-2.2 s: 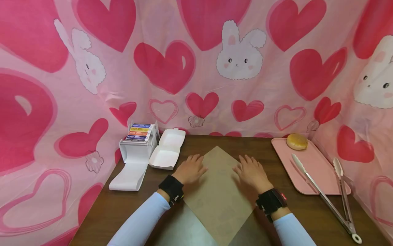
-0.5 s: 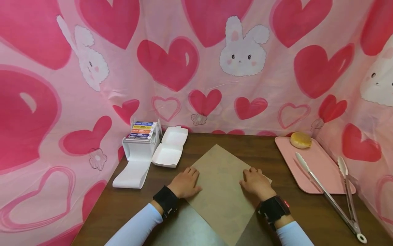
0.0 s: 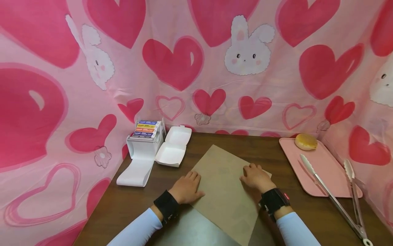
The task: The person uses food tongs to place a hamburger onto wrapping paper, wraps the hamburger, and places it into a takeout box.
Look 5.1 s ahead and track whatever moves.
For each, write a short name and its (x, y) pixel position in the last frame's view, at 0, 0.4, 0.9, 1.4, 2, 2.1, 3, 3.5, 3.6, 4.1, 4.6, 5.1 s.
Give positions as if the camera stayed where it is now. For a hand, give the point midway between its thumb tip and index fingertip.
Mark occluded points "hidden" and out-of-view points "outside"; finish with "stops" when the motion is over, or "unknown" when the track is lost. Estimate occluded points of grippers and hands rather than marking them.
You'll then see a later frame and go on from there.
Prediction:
pink tray: (317, 167) (317, 167) (317, 167) (317, 167) (317, 167) (317, 167) (317, 167) (317, 167) (316, 167) (313, 169) (306, 172) (305, 174)
metal food tongs: (344, 200) (344, 200) (344, 200) (344, 200) (344, 200) (344, 200) (344, 200) (344, 200) (344, 200) (337, 202) (334, 205) (332, 208)
hamburger: (306, 141) (306, 141) (306, 141) (306, 141) (306, 141) (306, 141) (306, 141) (306, 141) (306, 141) (302, 143) (294, 146) (293, 147)
left hand: (200, 187) (199, 192) (199, 194) stops
right hand: (240, 175) (237, 172) (231, 166) (226, 164) (227, 163) (231, 162) (290, 171) (300, 182) (300, 182) (295, 185) (292, 192) (289, 193)

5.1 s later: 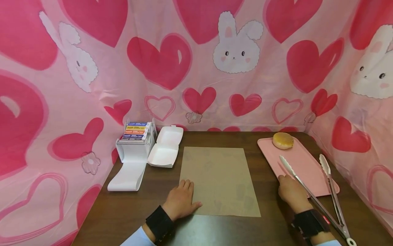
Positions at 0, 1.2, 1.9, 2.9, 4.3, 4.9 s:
metal food tongs: (322, 197) (321, 191) (321, 190) (308, 157) (299, 157) (275, 166)
hamburger: (283, 141) (283, 140) (283, 140) (283, 140) (276, 140) (248, 147)
right hand: (281, 186) (328, 204) (328, 202) (316, 170) (308, 169) (283, 176)

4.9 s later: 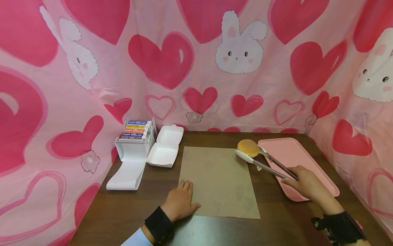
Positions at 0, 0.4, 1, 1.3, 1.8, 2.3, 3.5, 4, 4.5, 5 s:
metal food tongs: (275, 168) (259, 176) (248, 182) (245, 183) (243, 184) (243, 182) (290, 165) (310, 167) (314, 171) (313, 172)
hamburger: (248, 148) (231, 159) (218, 166) (215, 168) (213, 170) stops
right hand: (283, 178) (269, 185) (257, 189) (254, 190) (251, 191) (253, 189) (301, 178) (321, 180) (324, 184) (321, 184)

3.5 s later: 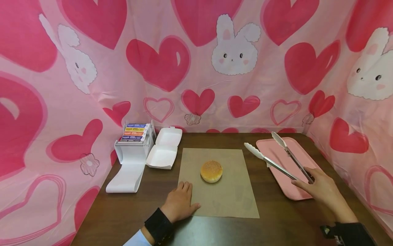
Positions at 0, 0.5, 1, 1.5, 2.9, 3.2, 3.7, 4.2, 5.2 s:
metal food tongs: (287, 165) (307, 166) (311, 170) (310, 171) (313, 174) stops
right hand: (298, 177) (318, 179) (322, 182) (319, 183) (278, 171) (257, 169) (235, 167) (229, 167) (236, 177)

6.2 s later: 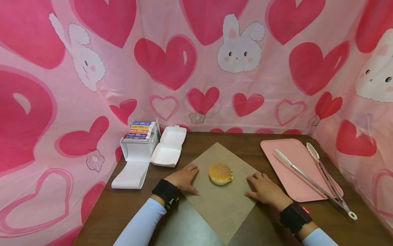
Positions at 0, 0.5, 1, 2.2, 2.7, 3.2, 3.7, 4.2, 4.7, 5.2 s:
left hand: (197, 183) (197, 182) (197, 182) (204, 153) (208, 153) (211, 154) (212, 141) (218, 138) (220, 144) (218, 155)

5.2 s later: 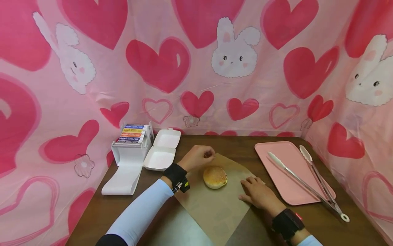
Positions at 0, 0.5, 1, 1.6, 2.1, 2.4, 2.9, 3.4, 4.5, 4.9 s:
left hand: (212, 159) (211, 180) (209, 187) (211, 188) (215, 182) stops
right hand: (239, 191) (239, 191) (239, 191) (238, 191) (239, 191) (239, 191) (238, 191) (240, 191) (216, 245) (216, 240)

